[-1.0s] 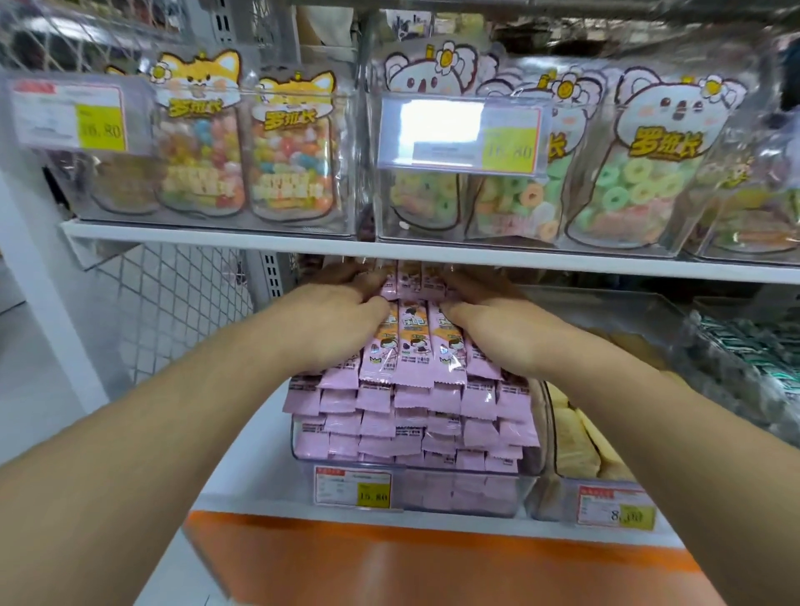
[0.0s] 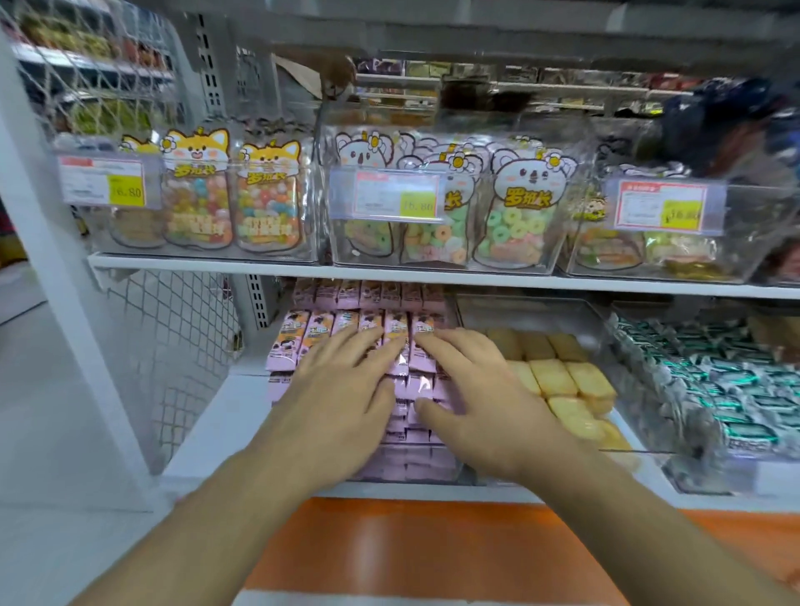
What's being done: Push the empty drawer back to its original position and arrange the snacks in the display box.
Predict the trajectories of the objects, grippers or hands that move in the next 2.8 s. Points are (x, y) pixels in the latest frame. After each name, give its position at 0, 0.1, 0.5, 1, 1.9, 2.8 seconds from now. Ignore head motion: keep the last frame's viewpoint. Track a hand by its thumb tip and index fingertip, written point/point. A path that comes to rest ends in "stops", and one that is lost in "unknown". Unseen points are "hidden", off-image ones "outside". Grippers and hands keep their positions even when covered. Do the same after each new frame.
left hand: (388, 371)/(401, 324) (389, 370)/(400, 326) (392, 372)/(399, 322) (403, 379)/(410, 323) (580, 444)/(560, 418) (535, 405)/(533, 376)
right hand: (416, 398)/(419, 327) (417, 401)/(417, 327) (422, 395)/(424, 315) (436, 406)/(436, 325) (601, 425)/(584, 404) (586, 411)/(563, 365)

